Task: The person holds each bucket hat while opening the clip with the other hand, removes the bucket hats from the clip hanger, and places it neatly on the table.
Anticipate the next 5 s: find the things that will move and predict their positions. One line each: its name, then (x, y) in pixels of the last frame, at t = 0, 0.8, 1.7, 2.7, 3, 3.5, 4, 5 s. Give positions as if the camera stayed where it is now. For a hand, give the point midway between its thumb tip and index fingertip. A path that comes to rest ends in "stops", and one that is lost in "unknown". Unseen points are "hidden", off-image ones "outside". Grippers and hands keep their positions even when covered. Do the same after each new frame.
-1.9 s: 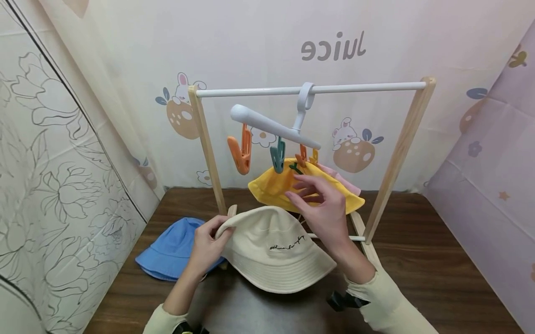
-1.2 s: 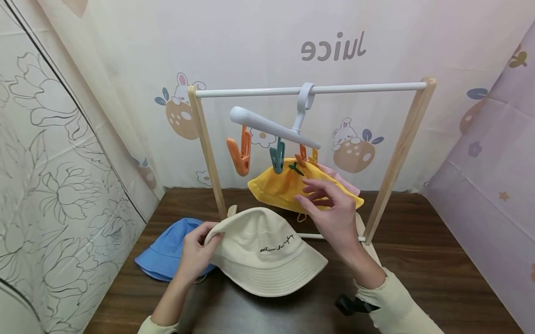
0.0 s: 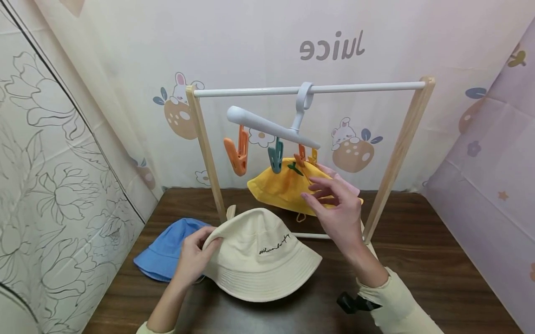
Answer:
beige bucket hat with black lettering: (259, 254) (252, 255) (251, 256) stops
right hand: (315, 188) (315, 187) (318, 186) (325, 189) (328, 190) (333, 190) (334, 190) (348, 192)

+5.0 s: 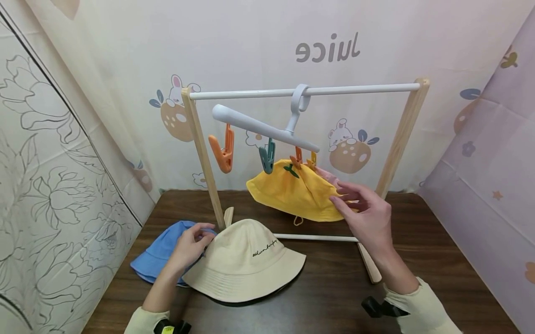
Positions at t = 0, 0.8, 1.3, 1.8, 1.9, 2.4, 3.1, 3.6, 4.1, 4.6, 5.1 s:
left hand: (221, 232) (224, 219) (227, 212) (231, 206) (232, 206) (236, 201) (242, 196) (248, 195) (251, 190) (257, 186) (261, 182)
right hand: (345, 193) (349, 192) (344, 196) (338, 197) (338, 196) (336, 195) (333, 192) (328, 193) (323, 193) stops

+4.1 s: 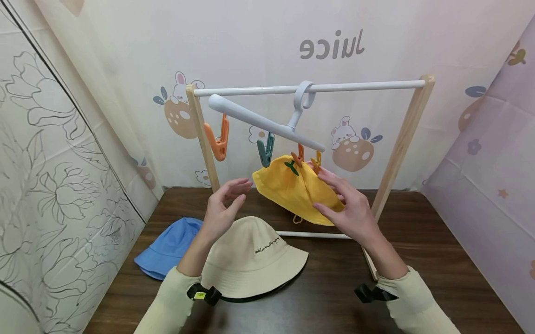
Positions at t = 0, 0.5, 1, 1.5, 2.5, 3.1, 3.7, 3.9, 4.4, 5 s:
left hand: (254, 188) (260, 184) (264, 179) (268, 175) (277, 164) (280, 161) (285, 154) (287, 152) (293, 148) (299, 147)

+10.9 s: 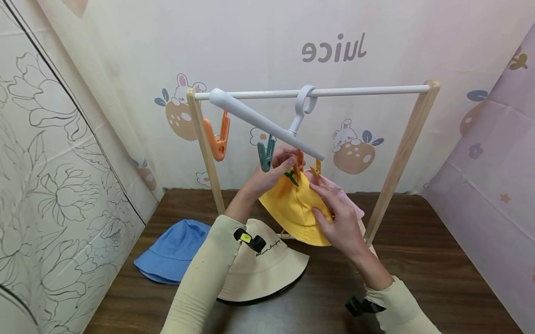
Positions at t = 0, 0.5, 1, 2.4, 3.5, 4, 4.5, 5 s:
yellow bucket hat with green sprout: (295, 207) (295, 208) (295, 209) (296, 212) (298, 213) (301, 215) (304, 216) (307, 218)
left hand: (306, 157) (306, 156) (306, 156) (303, 154) (302, 153) (305, 159) (304, 164) (299, 166)
right hand: (321, 199) (321, 201) (320, 203) (320, 205) (325, 205) (330, 207) (337, 207) (342, 208)

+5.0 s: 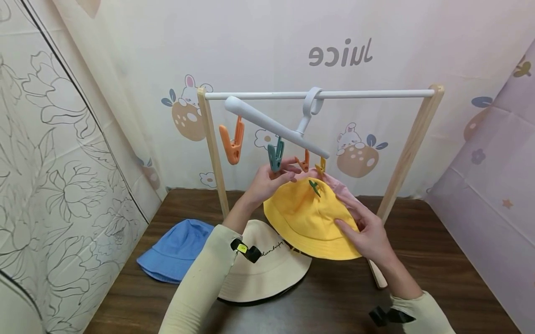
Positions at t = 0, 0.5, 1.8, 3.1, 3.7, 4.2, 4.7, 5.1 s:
yellow bucket hat with green sprout: (312, 220) (315, 224) (324, 236) (326, 253) (325, 259) stops
left hand: (304, 168) (299, 171) (289, 180) (286, 181) (289, 179) (290, 178) stops
right hand: (346, 210) (350, 214) (361, 224) (362, 233) (361, 238) stops

